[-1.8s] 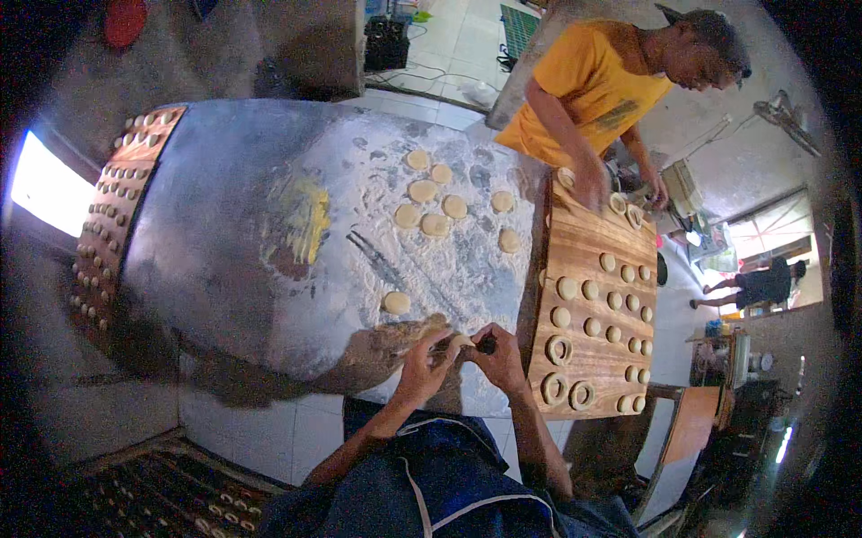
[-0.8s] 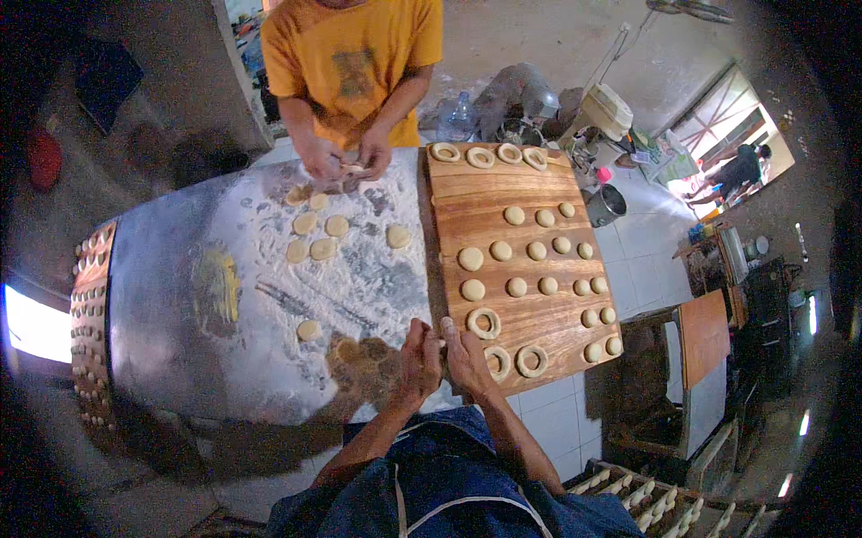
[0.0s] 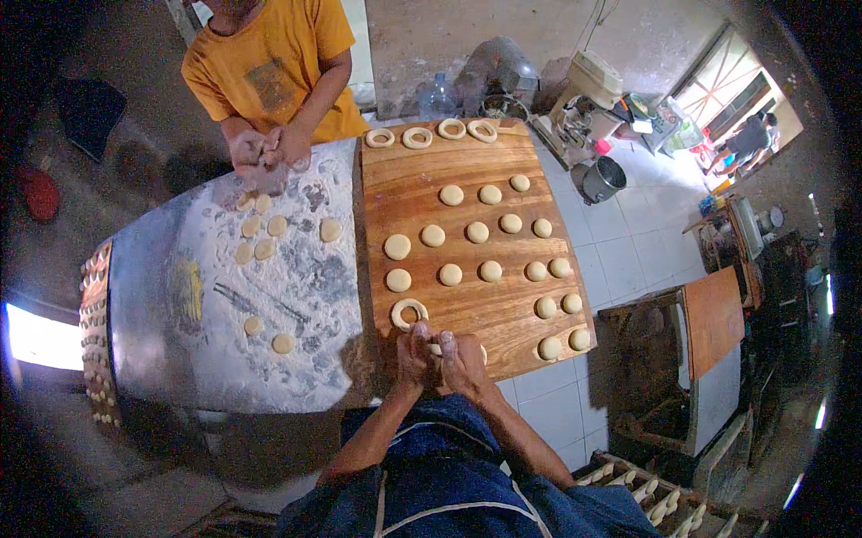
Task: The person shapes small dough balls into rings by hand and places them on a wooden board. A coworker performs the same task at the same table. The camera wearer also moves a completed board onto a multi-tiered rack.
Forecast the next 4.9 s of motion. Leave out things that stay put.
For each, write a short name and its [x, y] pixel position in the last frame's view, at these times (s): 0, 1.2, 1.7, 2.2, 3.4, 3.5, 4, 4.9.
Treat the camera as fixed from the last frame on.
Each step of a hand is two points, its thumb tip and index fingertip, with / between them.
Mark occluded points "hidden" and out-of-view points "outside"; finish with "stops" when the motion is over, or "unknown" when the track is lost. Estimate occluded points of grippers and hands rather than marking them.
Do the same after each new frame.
dough piece: [436, 350] [466, 312] stops
dough piece: [550, 348] [553, 346] [439, 350] [318, 319] [364, 335] [374, 334] [457, 342] [509, 356]
left hand: [428, 335]/[424, 331] [467, 307]/[456, 293] [265, 353]/[261, 351] [303, 337]/[298, 329] [336, 316]/[350, 324] [344, 313]/[360, 323] [437, 317]/[445, 323] [506, 342]/[500, 330]
right hand: [441, 332]/[433, 342] [546, 347]/[558, 333] [438, 358]/[440, 345] [344, 324]/[353, 311] [369, 315]/[369, 331] [376, 313]/[373, 331] [475, 323]/[449, 338] [519, 384]/[551, 354]

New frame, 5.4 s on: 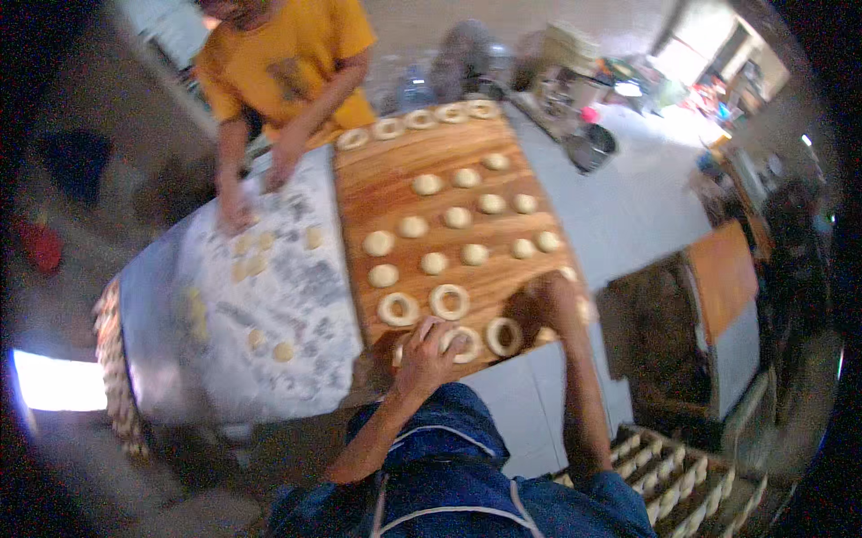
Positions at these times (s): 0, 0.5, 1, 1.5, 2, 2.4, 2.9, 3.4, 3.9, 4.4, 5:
dough piece: [541, 288] [320, 362] [293, 367] [288, 365] [319, 347] [370, 341] [436, 331] [490, 301] [487, 285] stops
dough piece: [583, 309] [583, 309] [583, 309] [583, 309] [583, 309] [583, 309] [583, 309] [583, 309] [572, 310] [578, 312] [278, 318]
dough piece: [568, 276] [568, 276] [568, 276] [568, 276] [568, 276] [568, 276] [568, 276] [568, 276] [568, 276] [559, 272] [262, 338]
left hand: [455, 346]/[446, 334] [284, 408]/[279, 405] [290, 371]/[290, 361] [285, 364]/[289, 355] [290, 340]/[296, 332] [340, 323]/[354, 326] [412, 317]/[409, 309] [469, 279]/[461, 275] [494, 285]/[486, 273] [559, 290]/[561, 269] [282, 340]/[275, 332]
right hand: [525, 293]/[535, 289] [324, 370]/[326, 358] [299, 376]/[302, 352] [295, 375]/[288, 340] [326, 324]/[326, 343] [363, 322]/[370, 332] [437, 319]/[430, 332] [497, 309]/[501, 290] [567, 321]/[576, 297] [568, 321]/[575, 311] [287, 317]/[284, 307]

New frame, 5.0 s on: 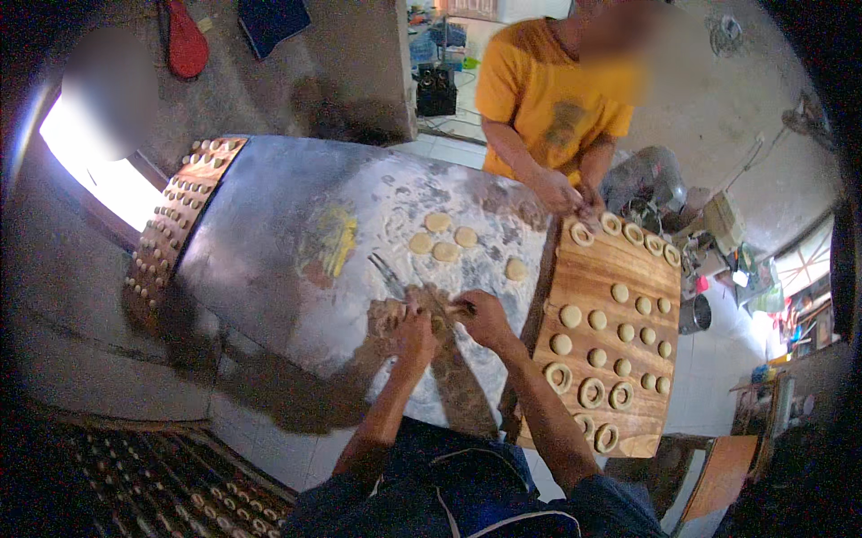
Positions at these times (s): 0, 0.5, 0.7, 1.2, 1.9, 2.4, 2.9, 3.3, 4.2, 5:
dough piece: [454, 309] [433, 294] [431, 294] [446, 312] [504, 341] [581, 384] [610, 435] [631, 445] stops
dough piece: [415, 309] [410, 306] [413, 311] [422, 323] [434, 343] stops
dough piece: [663, 385] [663, 385] [663, 385] [663, 385] [663, 385] [663, 385] [663, 385] [663, 385] [659, 385] [493, 381]
dough piece: [648, 381] [648, 381] [648, 381] [648, 381] [648, 381] [648, 381] [648, 381] [648, 381] [648, 381] [425, 360]
left hand: [433, 325]/[431, 314] [415, 304]/[412, 299] [420, 302]/[417, 294] [444, 314]/[445, 310] [497, 331]/[494, 330] [570, 356]/[569, 365] [607, 412]/[603, 416] [633, 428]/[627, 423] [629, 415]/[634, 399] [435, 369]/[433, 356]
right hand: [461, 314]/[463, 303] [429, 296]/[438, 280] [437, 299]/[447, 291] [446, 322]/[470, 293] [523, 333]/[506, 347] [605, 371]/[576, 384] [631, 432]/[608, 431] [627, 455]/[644, 449] [651, 388]/[654, 378] [491, 388]/[497, 374]

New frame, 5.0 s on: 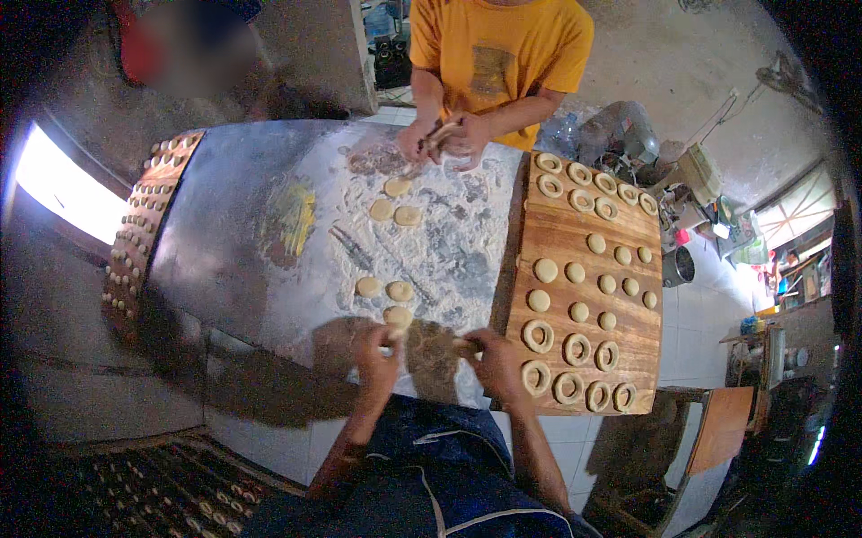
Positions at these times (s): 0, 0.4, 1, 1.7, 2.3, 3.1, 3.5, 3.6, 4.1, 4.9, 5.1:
dough piece: [466, 347] [408, 336] [397, 333] [443, 327] [551, 356] [652, 405] [647, 398] stops
dough piece: [392, 335] [359, 322] stops
left hand: [404, 343]/[400, 329] [372, 338]/[367, 329] [396, 338]/[397, 325] [429, 310]/[437, 314] [537, 326]/[538, 320] [642, 379]/[636, 381] [609, 408]/[617, 393] [607, 418]/[618, 401] [579, 417]/[593, 400] [568, 418]/[583, 408] [461, 388]/[469, 379]
right hand: [465, 355]/[469, 340] [406, 338]/[413, 326] [398, 348]/[413, 318] [468, 308]/[451, 326] [573, 346]/[544, 354] [650, 407]/[648, 405] [630, 419]/[647, 405] [625, 418]/[640, 402] [616, 423]/[629, 407] [620, 428]/[630, 406] [607, 424]/[613, 401]

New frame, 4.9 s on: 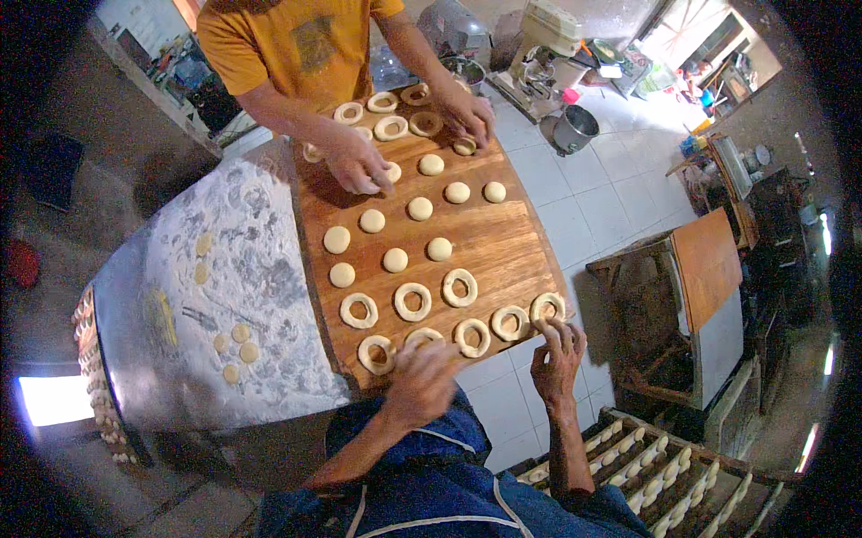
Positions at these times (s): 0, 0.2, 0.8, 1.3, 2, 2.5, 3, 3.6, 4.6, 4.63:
dough piece: [249, 352] [249, 352] [268, 353] [259, 362] [318, 347] [371, 333] [446, 316] [510, 276] [503, 274] [503, 274]
dough piece: [230, 373] [230, 373] [230, 373] [230, 373] [230, 373] [230, 373] [230, 373] [230, 373] [250, 367] [253, 368]
left hand: [448, 378]/[460, 361] [321, 394]/[322, 383] [267, 349]/[263, 341] [260, 365]/[261, 354] [274, 324]/[288, 330] [337, 303]/[354, 310] [423, 287]/[429, 293] [482, 244]/[486, 260] [253, 371]/[248, 364] [256, 369]/[253, 362]
right hand: [543, 350]/[540, 324] [523, 353]/[511, 328] [323, 363]/[310, 341] [262, 368]/[259, 337] [296, 316]/[305, 338] [361, 311]/[362, 330] [451, 306]/[440, 318] [518, 287]/[525, 274] [333, 365]/[324, 337] [305, 374]/[296, 346]

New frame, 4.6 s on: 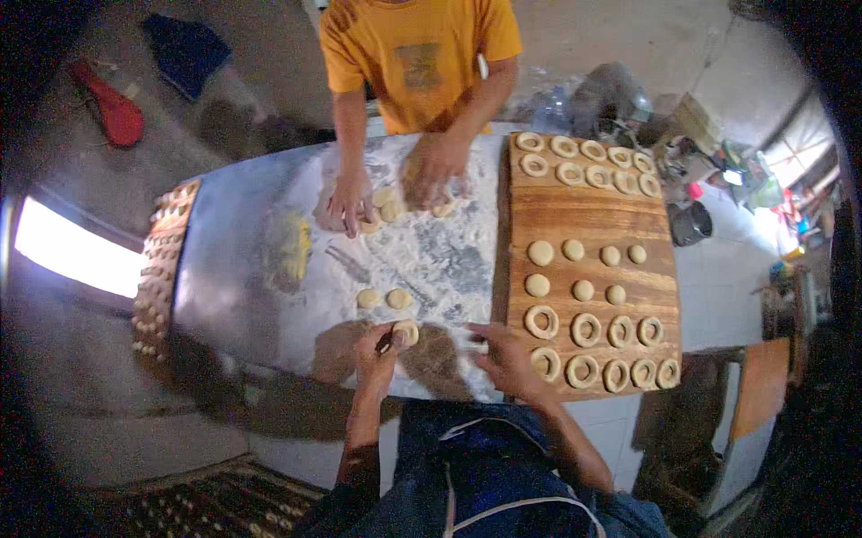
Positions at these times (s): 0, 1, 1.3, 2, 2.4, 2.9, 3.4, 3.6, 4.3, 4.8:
dough piece: [404, 332] [438, 339] [474, 335] [608, 348] [670, 349] [668, 330] stops
left hand: [405, 334]/[400, 326] [418, 333]/[418, 322] [452, 308]/[465, 321] [610, 329]/[594, 331] [661, 317]/[658, 319] [600, 309]/[602, 304] [613, 363]/[618, 332] [605, 361]/[610, 331] [608, 363]/[619, 335] [570, 294]/[565, 276]
right hand: [470, 357]/[471, 329] [464, 315]/[451, 341] [500, 312]/[478, 335] [618, 338]/[602, 340] [679, 345]/[674, 344] [654, 360]/[664, 336] [628, 354]/[638, 330] [621, 356]/[631, 332] [630, 357]/[643, 330] [609, 303]/[616, 297]

